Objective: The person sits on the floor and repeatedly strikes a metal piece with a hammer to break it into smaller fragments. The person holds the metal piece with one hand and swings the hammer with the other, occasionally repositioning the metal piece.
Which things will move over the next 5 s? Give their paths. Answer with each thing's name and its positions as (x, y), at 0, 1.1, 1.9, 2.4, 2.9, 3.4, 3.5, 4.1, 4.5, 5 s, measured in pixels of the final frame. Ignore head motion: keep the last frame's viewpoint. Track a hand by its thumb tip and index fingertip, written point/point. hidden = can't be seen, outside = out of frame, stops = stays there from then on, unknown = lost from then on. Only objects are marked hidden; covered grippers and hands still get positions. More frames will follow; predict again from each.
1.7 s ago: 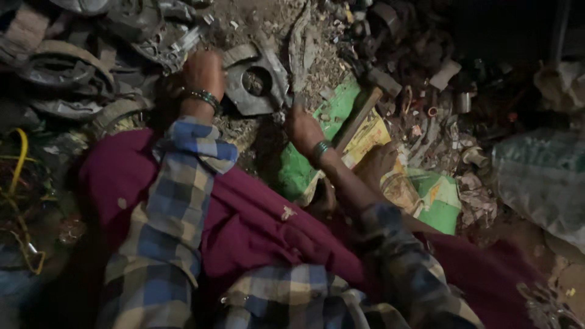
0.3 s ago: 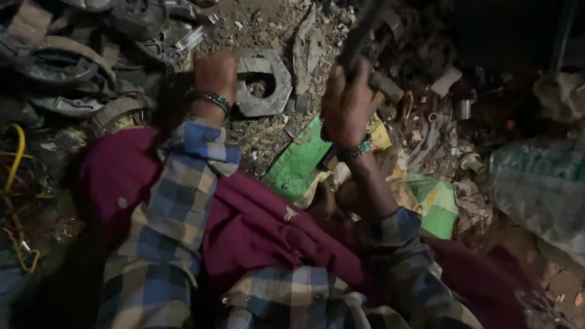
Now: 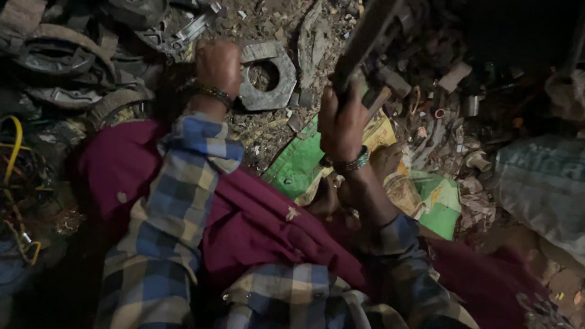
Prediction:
long curved metal blade: (364, 41) (307, 48) (396, 31) (366, 29) (342, 32) (317, 38) (361, 26) (391, 29) (349, 31) (306, 38)
left hand: (235, 69)/(235, 58) (222, 46)/(221, 49) (229, 45)/(230, 51) (232, 58)/(224, 57) (229, 49)/(229, 50) (229, 47)/(231, 48) (224, 53)/(226, 55) (226, 49)/(229, 50) (224, 47)/(225, 50) (226, 45)/(224, 53)
right hand: (333, 86)/(344, 70) (297, 99)/(309, 85) (343, 84)/(346, 76) (332, 74)/(344, 66) (325, 83)/(335, 75) (308, 86)/(319, 79) (332, 77)/(342, 69) (343, 82)/(354, 67) (333, 78)/(339, 75) (300, 93)/(310, 88)

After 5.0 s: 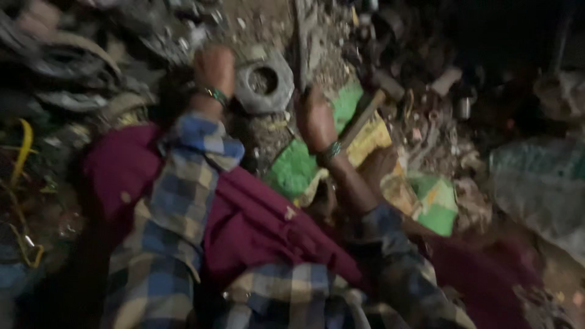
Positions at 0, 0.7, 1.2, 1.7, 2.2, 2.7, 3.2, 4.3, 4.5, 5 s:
long curved metal blade: (303, 46) (351, 28) (342, 27) (314, 32) (299, 43) (291, 39) (282, 45) (292, 39) (351, 26) (340, 29)
left hand: (225, 53)/(223, 61) (229, 63)/(227, 65) (226, 60)/(228, 59) (228, 57)/(227, 66) (228, 57)/(230, 60) (225, 56)/(226, 61) (225, 57)/(227, 49) (225, 55)/(224, 66) (229, 53)/(229, 57) (229, 56)/(229, 59)
right hand: (297, 98)/(307, 93) (320, 81)/(330, 72) (326, 74)/(336, 63) (307, 82)/(317, 72) (299, 91)/(309, 87) (293, 94)/(303, 84) (292, 95)/(301, 76) (295, 91)/(304, 88) (318, 74)/(326, 66) (314, 76)/(323, 71)

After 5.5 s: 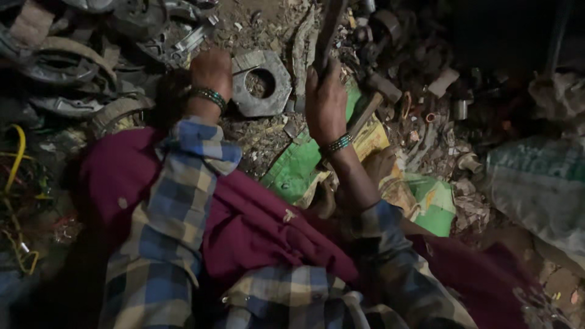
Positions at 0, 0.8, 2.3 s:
long curved metal blade: (329, 32) (312, 62) (308, 58)
left hand: (224, 58)/(226, 62) (240, 75)/(221, 41) (241, 42)/(220, 21)
right hand: (313, 79)/(323, 72) (304, 104)/(314, 104) (301, 101)/(311, 102)

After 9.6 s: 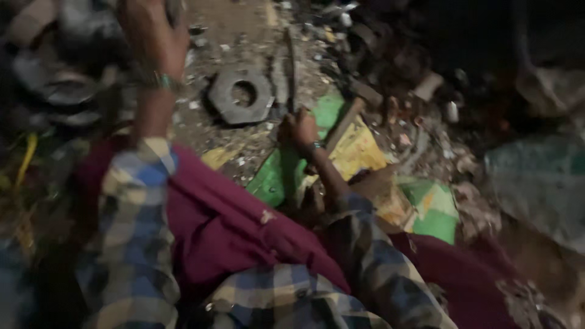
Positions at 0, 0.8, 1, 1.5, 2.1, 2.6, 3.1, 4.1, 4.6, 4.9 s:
wooden-handled hammer: (355, 108) (355, 108) (355, 108) (355, 108) (355, 108) (355, 108) (359, 113) (337, 55) (310, 63) (323, 70)
dark curved metal piece: (172, 14) (219, 55) (222, 57) (229, 58) (259, 83) (261, 88) (256, 87) stops
small rusty curved strip: hidden hidden (361, 36) (375, 33) (328, 69) hidden hidden hidden hidden hidden
left hand: (182, 6)/outside (235, 79)/(232, 56) (238, 79)/(236, 55) (246, 79)/(243, 54) (276, 90)/(269, 72) (259, 111)/(270, 86) (262, 119)/(257, 107) (264, 120)/(258, 117) (257, 116)/(256, 112) (260, 110)/(257, 112)
right hand: (284, 111)/(294, 111) (329, 90)/(334, 89) (357, 53)/(375, 26) (375, 38)/(387, 22) (335, 85)/(326, 90) (316, 106)/(314, 101) (351, 117)/(360, 133) (334, 99)/(356, 77) (310, 96)/(315, 96) (309, 105)/(318, 93)

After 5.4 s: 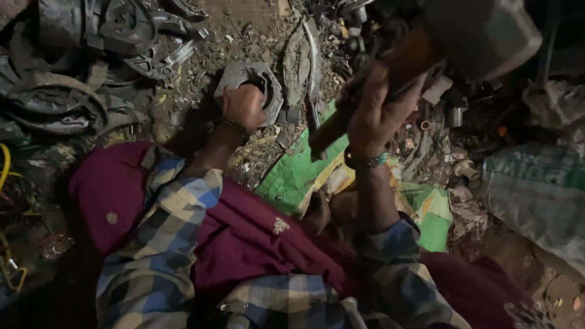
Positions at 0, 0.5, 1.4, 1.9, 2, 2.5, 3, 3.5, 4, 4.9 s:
wooden-handled hammer: (430, 50) (401, 49) (338, 92) (456, 76) (383, 84) (462, 63) (366, 69) (317, 92) (295, 104) (361, 77)
left hand: (259, 114)/(257, 109) (264, 105)/(260, 101) (267, 105)/(260, 101) (262, 107)/(260, 103) (262, 107)/(260, 104) (266, 107)/(266, 99) (264, 105)/(260, 99) (256, 98)/(259, 96) (266, 107)/(262, 98) (264, 105)/(261, 98)
right hand: (375, 88)/(386, 68) (364, 83)/(369, 67) (307, 116)/(310, 112) (396, 112)/(397, 95) (341, 109)/(343, 102) (395, 105)/(388, 91) (345, 98)/(349, 88) (301, 115)/(313, 107) (299, 123)/(308, 109) (349, 105)/(358, 88)

